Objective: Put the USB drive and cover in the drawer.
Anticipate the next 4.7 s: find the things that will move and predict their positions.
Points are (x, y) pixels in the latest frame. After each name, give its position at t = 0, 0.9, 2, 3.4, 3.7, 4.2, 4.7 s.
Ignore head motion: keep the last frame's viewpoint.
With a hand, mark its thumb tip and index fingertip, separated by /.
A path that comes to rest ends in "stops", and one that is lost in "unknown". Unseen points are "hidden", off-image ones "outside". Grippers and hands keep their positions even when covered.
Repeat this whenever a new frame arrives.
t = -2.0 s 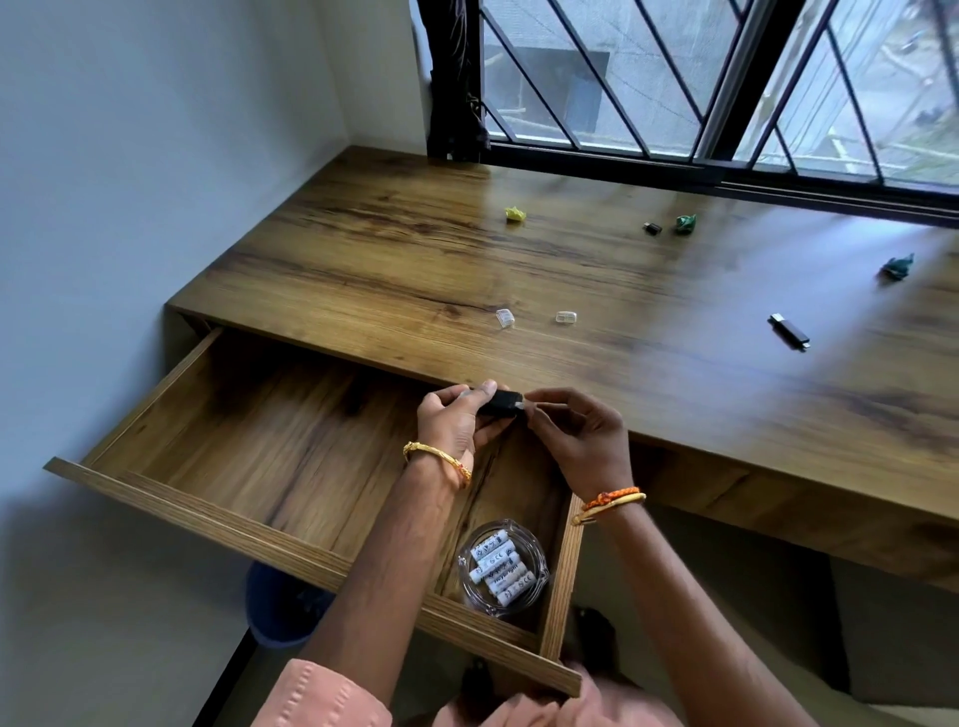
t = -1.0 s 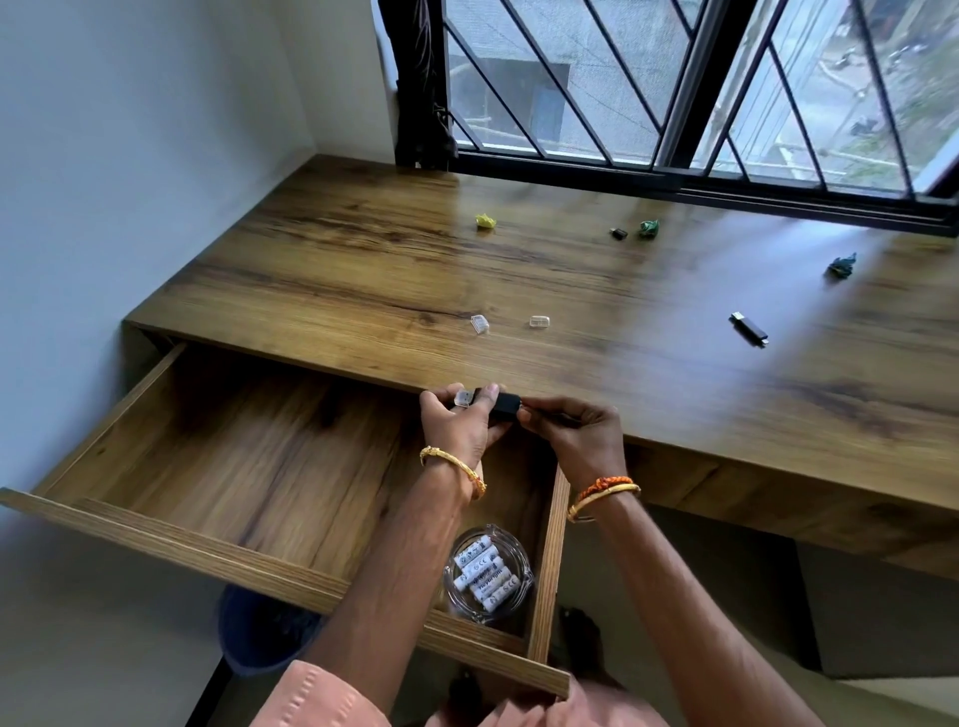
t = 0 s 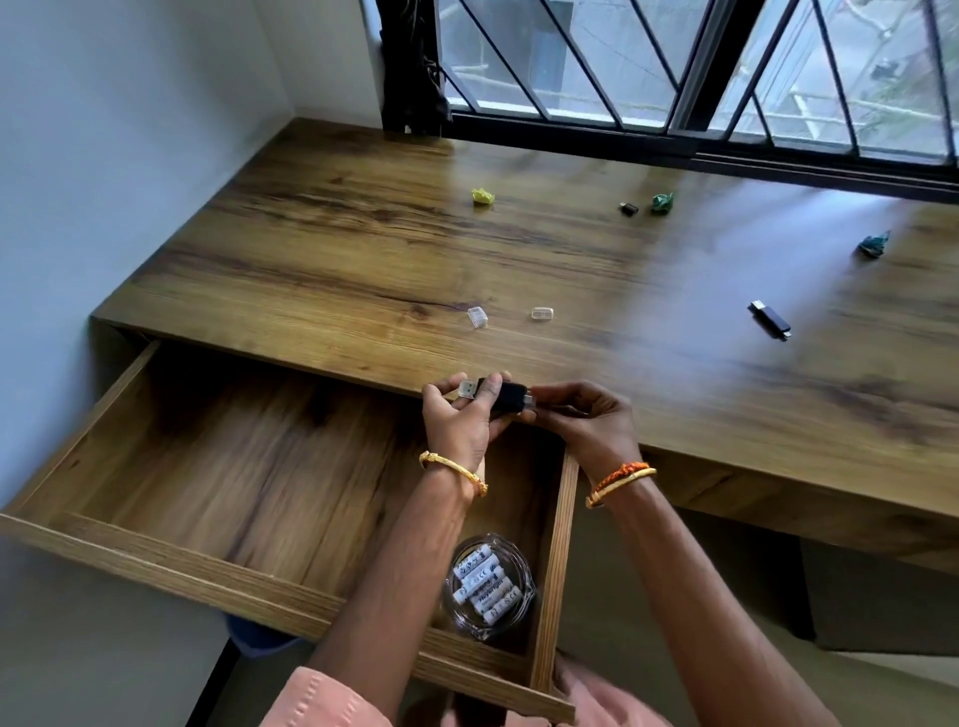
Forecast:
wide black USB drive: (503, 396) (465, 394) (415, 349) (397, 348) (395, 353) (392, 351) (382, 369)
flat clear USB cap: (541, 313) (541, 313) (541, 313) (434, 357) (430, 360) (424, 357) (419, 371)
small clear USB cap: (530, 399) (497, 407) hidden (571, 353) stops
left hand: (495, 377)/(465, 373) (464, 387)/(435, 383) (432, 343)/(402, 337) (416, 344)/(400, 334) (417, 348)/(401, 340) (412, 347)/(397, 340) (397, 358)/(394, 354)
right hand: (525, 416)/(533, 393) (492, 420)/(494, 397) (484, 367)/(492, 354) (435, 360)/(441, 354) (431, 364)/(432, 357) (417, 370)/(428, 349) (420, 379)/(421, 366)

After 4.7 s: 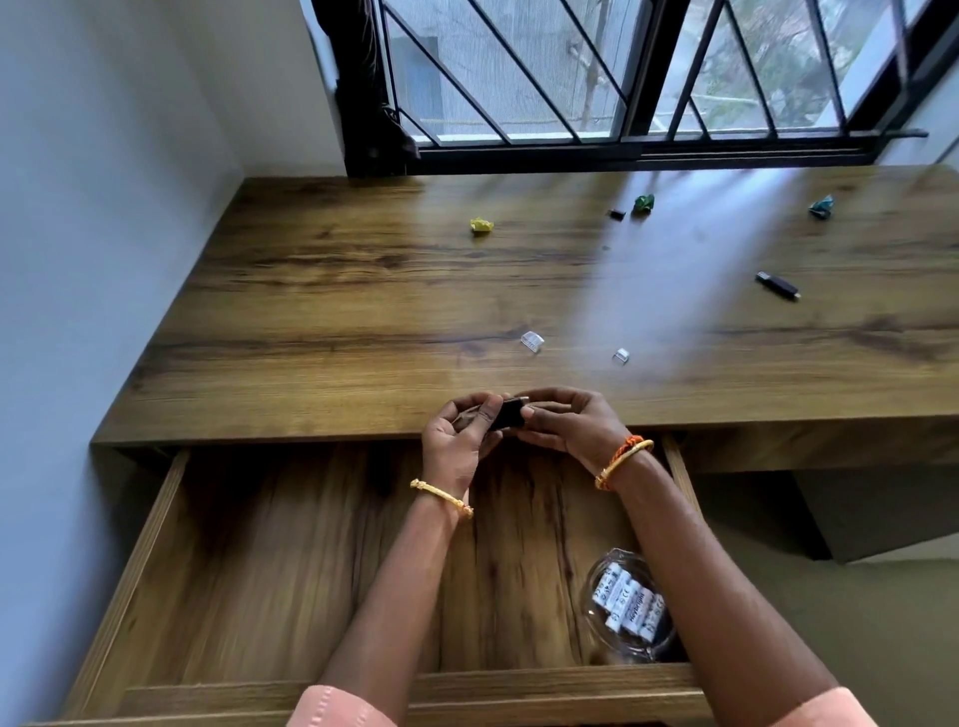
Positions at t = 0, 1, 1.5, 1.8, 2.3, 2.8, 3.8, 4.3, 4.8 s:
wide black USB drive: (505, 414) (553, 622) stops
slim black USB drive: (778, 285) (778, 285) (778, 285) (778, 285) (778, 285) (778, 285) (755, 281) (623, 357) (625, 352)
large clear USB cap: (532, 342) (532, 342) (532, 342) (532, 342) (532, 342) (532, 342) (532, 342) (532, 342) (624, 315)
flat clear USB cap: (526, 406) (549, 592) stops
left hand: (496, 398)/(490, 396) (441, 474)/(450, 421) (443, 478)/(449, 422) (448, 469)/(451, 424) (496, 388)/(488, 369) (591, 352)/(579, 334) (606, 342)/(590, 326) (614, 353)/(615, 350) (618, 358)/(618, 354)
right hand: (523, 415)/(517, 402) (550, 586)/(546, 578) (549, 594)/(546, 564) (544, 559)/(542, 550) (526, 358)/(527, 333) (600, 324)/(593, 314) (758, 295)/(754, 274) (654, 316)/(646, 312) (638, 322)/(625, 316)

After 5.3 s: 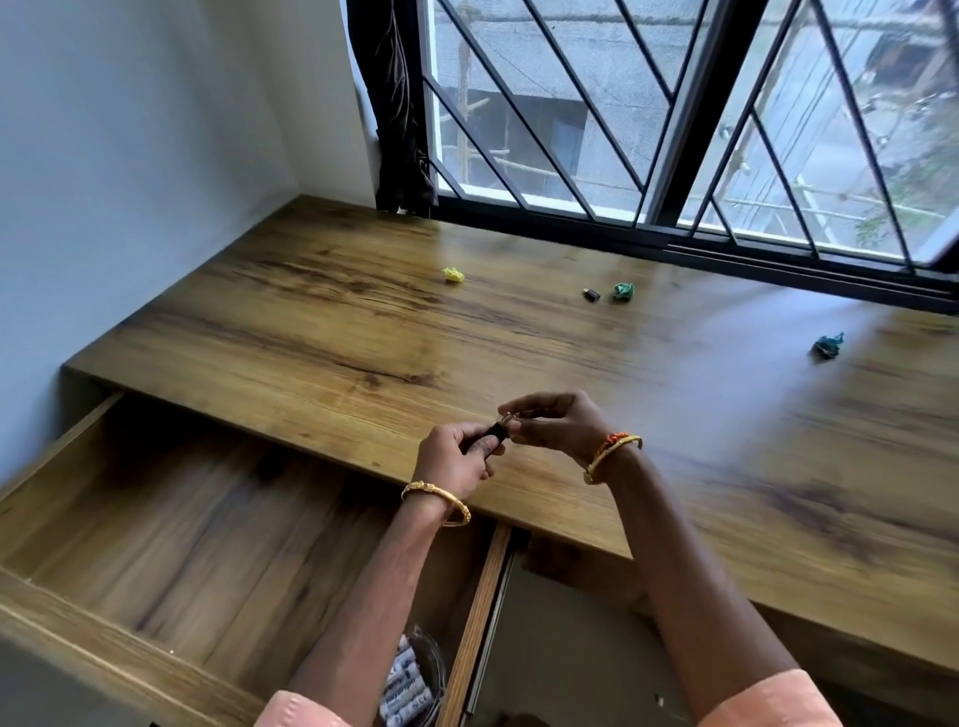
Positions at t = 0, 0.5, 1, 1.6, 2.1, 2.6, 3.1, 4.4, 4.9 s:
slim black USB drive: (489, 435) (490, 451) (430, 441) (323, 483) (120, 558) (92, 547) (247, 468) (346, 437) (333, 444)
large clear USB cap: (508, 420) hidden hidden hidden hidden hidden (359, 444) (390, 418) (365, 428)
small clear USB cap: (523, 436) (523, 436) (523, 436) (523, 436) (523, 436) (523, 436) (523, 436) hidden (386, 449)
left hand: (491, 436)/(499, 426) (499, 453)/(483, 404) (439, 436)/(429, 430) (330, 469)/(341, 468) (133, 546)/(136, 559) (113, 537)/(123, 543) (266, 474)/(268, 464) (366, 425)/(351, 410) (353, 434)/(332, 424)
right hand: (511, 429)/(501, 410) (520, 399)/(513, 382) (495, 424)/(483, 419) (404, 477)/(389, 478) (254, 575)/(240, 569) (155, 569)/(167, 564) (292, 451)/(289, 442) (507, 436)/(510, 426) (376, 450)/(387, 451)

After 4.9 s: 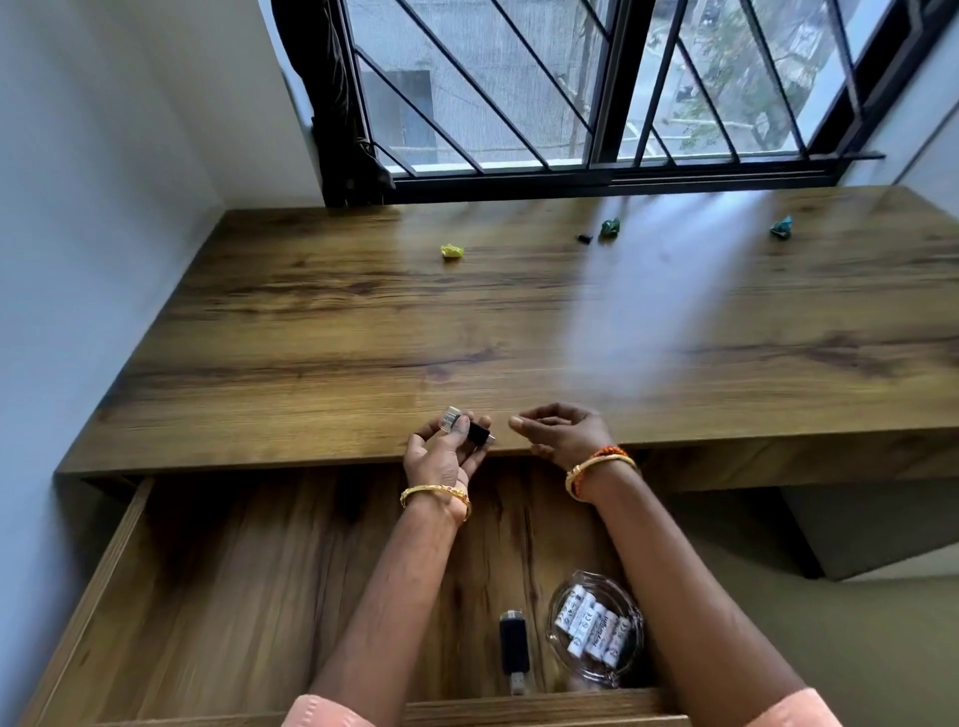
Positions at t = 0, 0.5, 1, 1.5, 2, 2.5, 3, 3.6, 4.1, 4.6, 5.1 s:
slim black USB drive: (474, 432) (465, 443) (456, 451) (457, 457) (443, 476) (463, 594) (464, 653) stops
large clear USB cap: (451, 418) (439, 432) (429, 439) (429, 447) (414, 472) (449, 620) (457, 685) stops
small clear USB cap: (514, 421) (486, 454) (472, 462) (473, 468) (458, 483) (470, 577) (464, 600) (456, 629) stops
left hand: (471, 420)/(447, 418) (460, 434)/(436, 433) (451, 441)/(424, 435) (455, 451)/(429, 447) (438, 474)/(414, 473) (445, 617)/(446, 631) (418, 608)/(418, 615) (422, 482)/(408, 454) (561, 400)/(554, 380) (604, 400)/(584, 383) (597, 424)/(582, 389)
right hand: (508, 424)/(525, 420) (488, 459)/(490, 445) (472, 469)/(477, 457) (471, 475)/(477, 462) (457, 489)/(462, 477) (474, 581)/(471, 571) (457, 632)/(448, 621) (462, 595)/(448, 581) (642, 391)/(658, 377) (654, 412)/(666, 399) (643, 419)/(658, 409)

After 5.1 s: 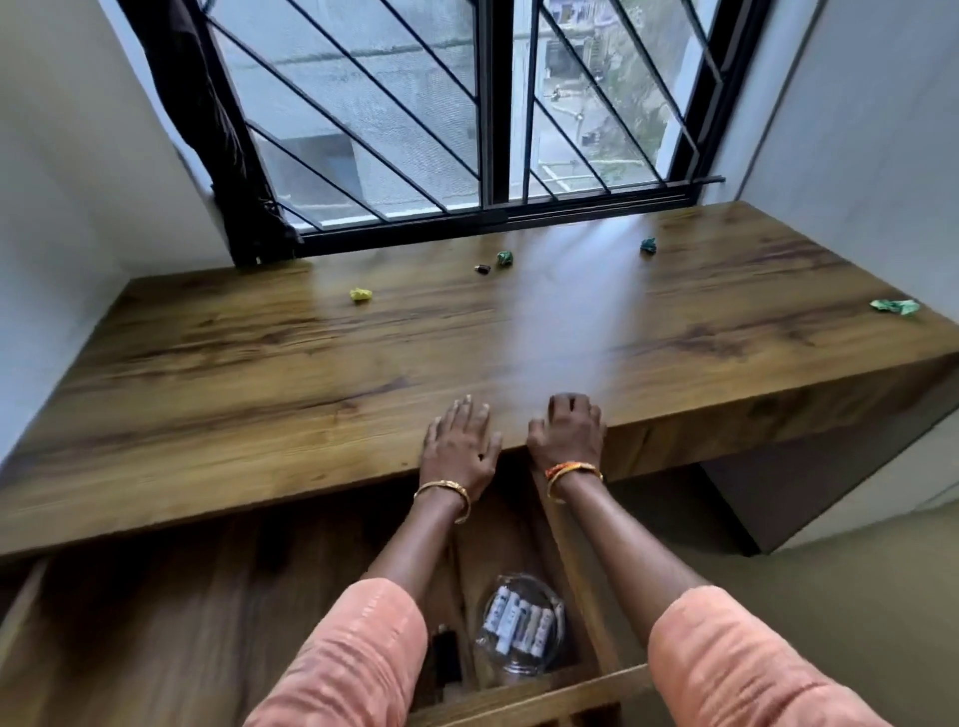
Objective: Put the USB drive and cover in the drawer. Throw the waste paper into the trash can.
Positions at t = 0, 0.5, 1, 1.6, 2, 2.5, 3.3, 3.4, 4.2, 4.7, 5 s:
tiny black USB dongle: (481, 268) (481, 268) (446, 352) (369, 537) (349, 704) (348, 721) hidden hidden hidden hidden hidden
wooden drawer: (307, 622) (307, 622) (307, 622) (307, 622) (307, 622) (307, 622) (333, 554) (333, 538) (311, 526) (474, 482) hidden
left hand: (498, 431)/(484, 402) (392, 393)/(383, 369) (390, 361)/(376, 350) (308, 500)/(313, 470) (241, 561)/(243, 502) (252, 675)/(246, 635) (281, 622)/(279, 531) (286, 586)/(276, 499) (270, 531)/(293, 479) (485, 405)/(489, 396) (710, 371)/(705, 365)
right hand: (539, 421)/(554, 410) (473, 310)/(477, 300) (474, 269)/(471, 269) (378, 528)/(370, 522) (346, 687)/(346, 674) (330, 678)/(335, 667) (287, 602)/(309, 525) (295, 571)/(314, 495) (305, 510)/(316, 472) (551, 408)/(533, 411) (804, 365)/(801, 360)

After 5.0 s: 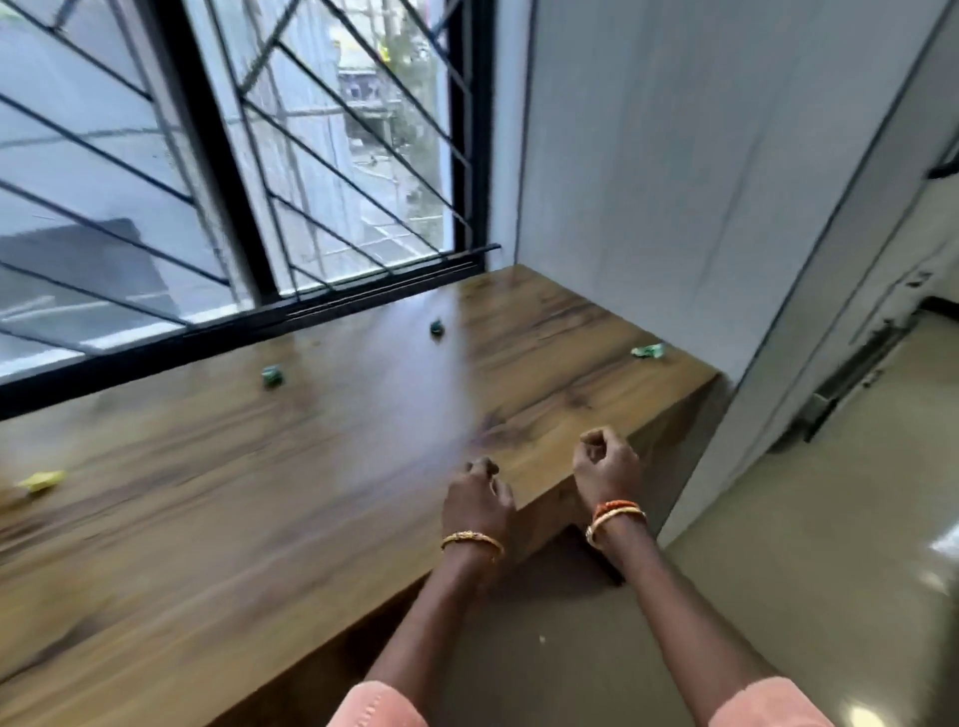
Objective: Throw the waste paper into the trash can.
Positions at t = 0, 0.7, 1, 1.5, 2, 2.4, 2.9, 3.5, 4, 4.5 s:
crumpled pale green paper: (647, 351) (633, 348) (628, 344) (543, 360) (449, 377) (442, 379) (423, 381) (338, 418) (250, 456) (226, 474)
crumpled teal paper: (436, 327) (436, 327) (436, 327) (436, 327) (429, 341) (423, 353) (414, 371) (269, 435) (246, 448) hidden
crumpled dark green paper: (271, 375) (271, 375) (271, 375) (271, 375) (271, 375) (271, 375) (271, 375) (271, 375) (251, 393) (214, 468)
left hand: (499, 481)/(496, 471) (553, 372)/(554, 369) (552, 371)/(557, 368) (511, 360)/(524, 360) (434, 370)/(454, 370) (436, 374)/(440, 369) (398, 363)/(418, 372) (263, 422)/(265, 422) (238, 434)/(246, 421) (207, 452)/(218, 461)
right hand: (584, 447)/(581, 442) (637, 357)/(630, 351) (630, 344)/(630, 345) (524, 364)/(519, 365) (441, 335)/(423, 316) (450, 326)/(439, 334) (420, 368)/(418, 359) (281, 381)/(262, 377) (246, 396)/(252, 390) (205, 419)/(206, 427)

